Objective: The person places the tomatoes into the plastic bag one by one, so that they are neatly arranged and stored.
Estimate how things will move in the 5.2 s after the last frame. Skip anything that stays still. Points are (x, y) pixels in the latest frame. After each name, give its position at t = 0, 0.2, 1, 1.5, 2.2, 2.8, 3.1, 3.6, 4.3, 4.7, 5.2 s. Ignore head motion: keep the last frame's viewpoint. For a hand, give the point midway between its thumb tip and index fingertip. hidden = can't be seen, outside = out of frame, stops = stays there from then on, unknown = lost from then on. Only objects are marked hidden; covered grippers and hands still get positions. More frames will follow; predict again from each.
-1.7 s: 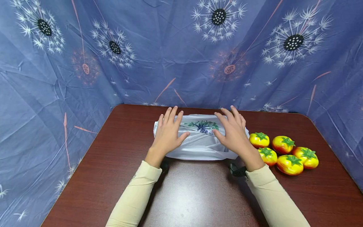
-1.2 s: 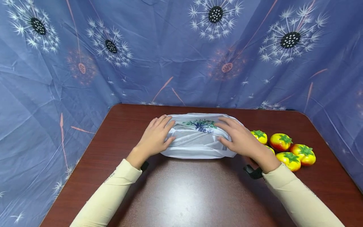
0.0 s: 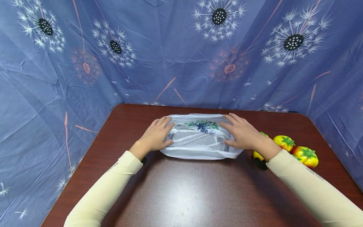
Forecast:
left hand: (177, 133) (178, 133) (180, 133) (176, 142) (174, 139) (173, 136) (171, 137) stops
right hand: (225, 133) (225, 133) (221, 136) (223, 140) (222, 141) (222, 137) (223, 138) (220, 137) (225, 137) (226, 138) (221, 137)

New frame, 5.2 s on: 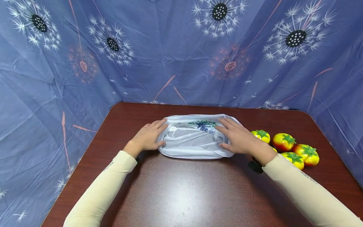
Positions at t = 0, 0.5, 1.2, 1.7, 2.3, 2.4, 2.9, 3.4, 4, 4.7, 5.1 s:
yellow-red tomato: (260, 138) (260, 138) (260, 138) (260, 138) (260, 138) (260, 138) (260, 138) (259, 138) (258, 133) (252, 124) (249, 119)
right hand: (221, 136) (226, 131) (260, 129) (265, 131) (266, 132) (265, 133) (260, 136) (258, 137) (257, 132) (250, 123) (249, 120)

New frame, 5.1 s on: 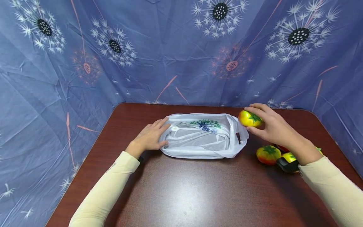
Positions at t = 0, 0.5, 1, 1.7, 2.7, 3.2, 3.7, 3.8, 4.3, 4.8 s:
yellow-red tomato: (250, 119) (234, 119) (213, 124) (190, 130) (184, 128) (180, 130) stops
right hand: (250, 120) (235, 120) (213, 127) (190, 131) (185, 129) (180, 130) stops

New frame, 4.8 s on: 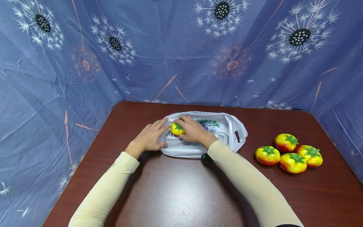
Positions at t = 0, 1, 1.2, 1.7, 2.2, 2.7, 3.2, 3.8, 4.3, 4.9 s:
right hand: (179, 129) (180, 127) (180, 128) (181, 129) (185, 125) (192, 132) (206, 135) (237, 130) (261, 138) (268, 143)

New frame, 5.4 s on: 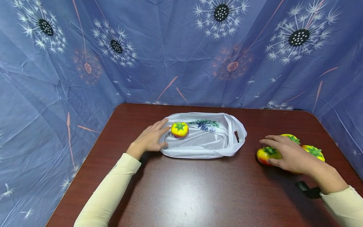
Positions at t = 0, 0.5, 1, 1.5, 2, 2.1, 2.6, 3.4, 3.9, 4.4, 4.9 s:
yellow-red tomato: (269, 156) (268, 156) (268, 156) (267, 156) (265, 154) (264, 153) (263, 146) (260, 136) (257, 128) (248, 124) (234, 123)
right hand: (268, 152) (266, 158) (269, 157) (268, 156) (264, 154) (264, 153) (263, 147) (257, 138) (256, 131) (247, 126) (234, 126)

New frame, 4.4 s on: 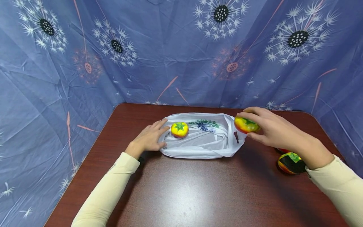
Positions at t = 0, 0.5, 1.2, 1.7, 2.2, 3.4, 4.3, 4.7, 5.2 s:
yellow-red tomato: (247, 124) (233, 123) (218, 127) (210, 127) (207, 126) (197, 125) (196, 126) stops
right hand: (246, 126) (233, 126) (217, 132) (210, 132) (207, 130) (197, 129) stops

